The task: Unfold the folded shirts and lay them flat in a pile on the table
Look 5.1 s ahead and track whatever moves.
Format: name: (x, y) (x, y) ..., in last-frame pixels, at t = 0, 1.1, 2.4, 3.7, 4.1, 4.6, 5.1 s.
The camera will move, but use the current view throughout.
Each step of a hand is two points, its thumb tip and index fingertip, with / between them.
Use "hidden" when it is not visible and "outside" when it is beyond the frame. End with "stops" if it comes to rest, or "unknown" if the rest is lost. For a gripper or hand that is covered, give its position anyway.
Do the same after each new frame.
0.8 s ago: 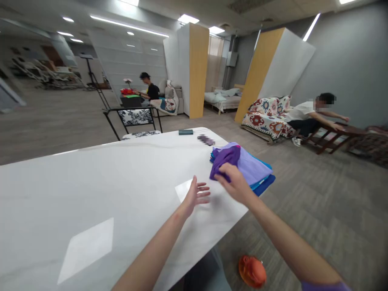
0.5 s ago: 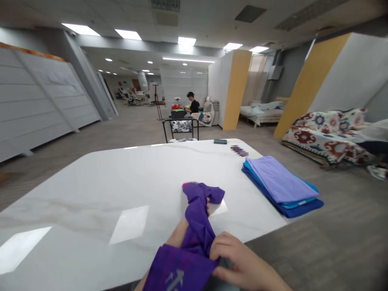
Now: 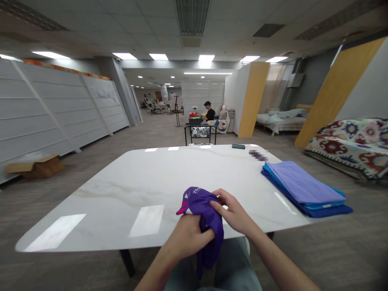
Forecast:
purple jersey with pink striped sleeve: (204, 217) (206, 214) (147, 198) (170, 202) (177, 203) (173, 206) (178, 200)
left hand: (215, 229)/(217, 224) (171, 206)/(177, 202) unknown
right hand: (211, 202)/(209, 200) (217, 195)/(221, 181) (221, 170)/(222, 172) (201, 203)/(202, 194) (211, 213)/(210, 198) (215, 243)/(205, 208) (192, 185)/(194, 176)

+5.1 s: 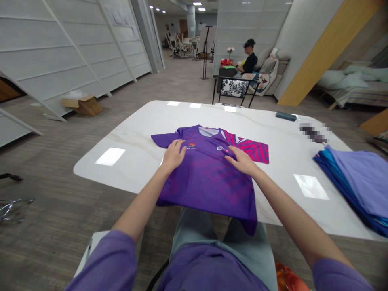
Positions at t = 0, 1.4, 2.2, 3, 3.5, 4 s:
purple jersey with pink striped sleeve: (206, 170) (179, 151) (164, 151) (153, 145) (155, 152) (159, 156)
left hand: (184, 147)/(182, 141) (166, 114)/(163, 111) (132, 115)/(132, 115) (126, 159)/(122, 148) (127, 121)/(127, 120) (137, 118)/(130, 116)
right hand: (226, 158)/(228, 146) (181, 116)/(188, 112) (201, 132)/(205, 124) (201, 132)/(206, 125) (201, 132)/(202, 123) (199, 131)/(202, 124)

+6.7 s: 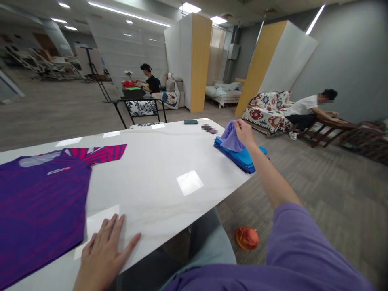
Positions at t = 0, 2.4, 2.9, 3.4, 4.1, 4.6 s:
lavender printed T-shirt: (232, 138) (142, 222) (165, 197) (135, 237) hidden hidden
right hand: (233, 122)/(231, 127) (169, 170)/(171, 167) (157, 173)/(158, 169) (137, 183)/(146, 169) unknown

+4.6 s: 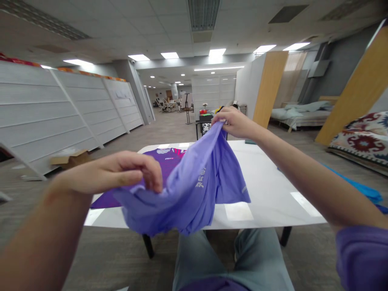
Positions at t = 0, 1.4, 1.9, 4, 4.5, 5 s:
lavender printed T-shirt: (191, 186) (178, 184) (170, 189) (113, 180) hidden (119, 186)
left hand: (145, 127)/(144, 109) (180, 126)/(177, 125) (165, 124)/(161, 125) unknown
right hand: (213, 128)/(212, 128) (194, 183)/(199, 176) (199, 188)/(196, 185) (171, 68)/(175, 77) (49, 222)/(37, 224) (150, 139)/(153, 142)

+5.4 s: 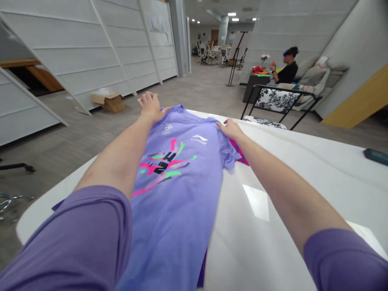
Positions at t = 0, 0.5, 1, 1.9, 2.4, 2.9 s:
lavender printed T-shirt: (173, 190) (168, 188) (172, 179) (200, 190) stops
left hand: (167, 106)/(157, 102) (143, 131)/(135, 132) (141, 124)/(134, 121) (137, 234)/(132, 202) unknown
right hand: (217, 123)/(224, 123) (226, 140)/(230, 141) (225, 130)/(229, 130) (381, 270)/(372, 243) unknown

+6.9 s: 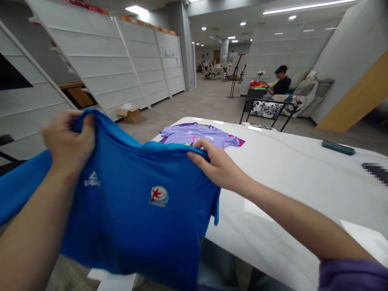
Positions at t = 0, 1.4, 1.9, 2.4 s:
bright blue T-shirt: (136, 206) (186, 163) stops
right hand: (189, 156)/(195, 156) outside outside unknown

